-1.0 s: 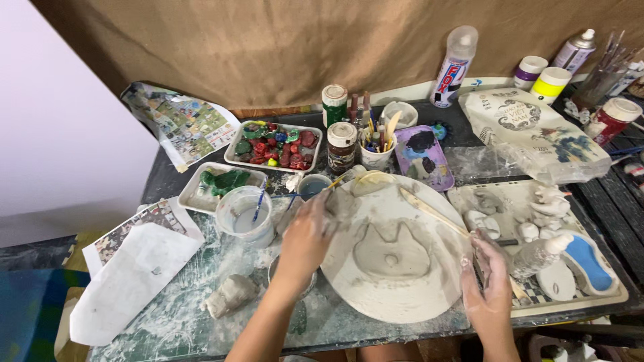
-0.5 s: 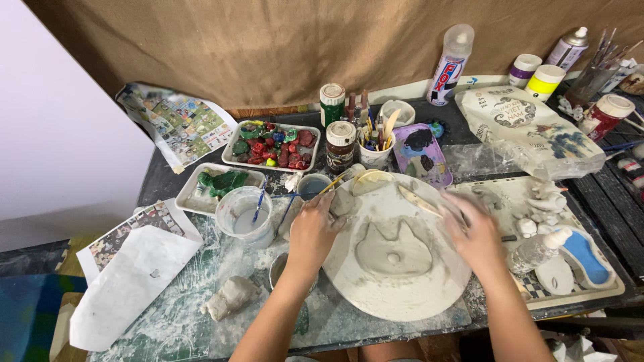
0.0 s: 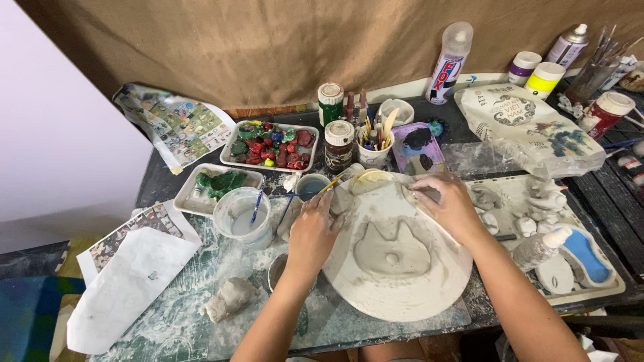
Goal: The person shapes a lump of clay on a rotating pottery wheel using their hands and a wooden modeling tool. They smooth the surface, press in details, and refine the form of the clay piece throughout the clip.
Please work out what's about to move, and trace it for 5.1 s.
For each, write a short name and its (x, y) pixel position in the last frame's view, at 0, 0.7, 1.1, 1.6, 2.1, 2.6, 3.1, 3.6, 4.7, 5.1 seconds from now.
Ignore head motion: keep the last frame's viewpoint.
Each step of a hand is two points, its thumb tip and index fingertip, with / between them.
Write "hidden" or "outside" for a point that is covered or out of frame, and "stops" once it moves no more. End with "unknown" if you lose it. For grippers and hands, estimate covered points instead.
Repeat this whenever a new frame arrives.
thin clay-cutting string: (411, 191) (407, 246) (415, 258) (407, 259) (398, 248) (393, 252) (407, 276) (402, 299) (406, 268) (406, 271)
left hand: (343, 217)/(328, 191) (401, 258)/(398, 248) (411, 267)/(403, 263) (398, 264)/(397, 276) (334, 247)/(332, 233) (344, 252)/(333, 232) (404, 292)/(405, 283) (402, 316)/(406, 301) (365, 270)/(359, 261) (377, 275)/(378, 266)
right hand: (416, 195)/(416, 187) (419, 259)/(421, 245) (421, 264)/(417, 256) (424, 271)/(419, 261) (468, 267)/(470, 253) (457, 271)/(457, 259) (410, 296)/(415, 279) (408, 318)/(408, 300) (450, 289)/(464, 266) (437, 292)/(443, 269)

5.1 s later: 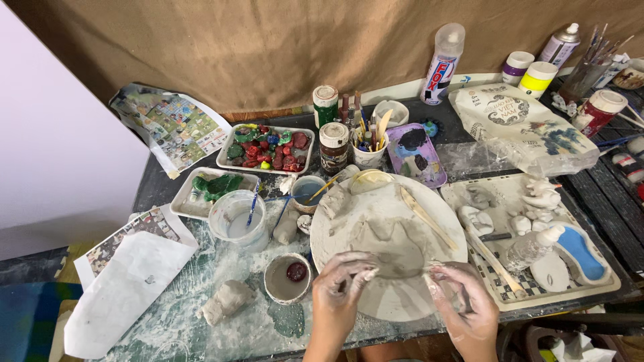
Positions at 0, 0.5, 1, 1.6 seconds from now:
thin clay-cutting string: (401, 269) (397, 262) (396, 247) (388, 252)
left hand: (373, 273)/(373, 265) (350, 263)/(350, 252) (335, 245)/(335, 233) (301, 250)/(305, 239)
right hand: (433, 290)/(439, 266) (440, 288)/(448, 267) (455, 275)/(459, 254) (480, 270)/(475, 259)

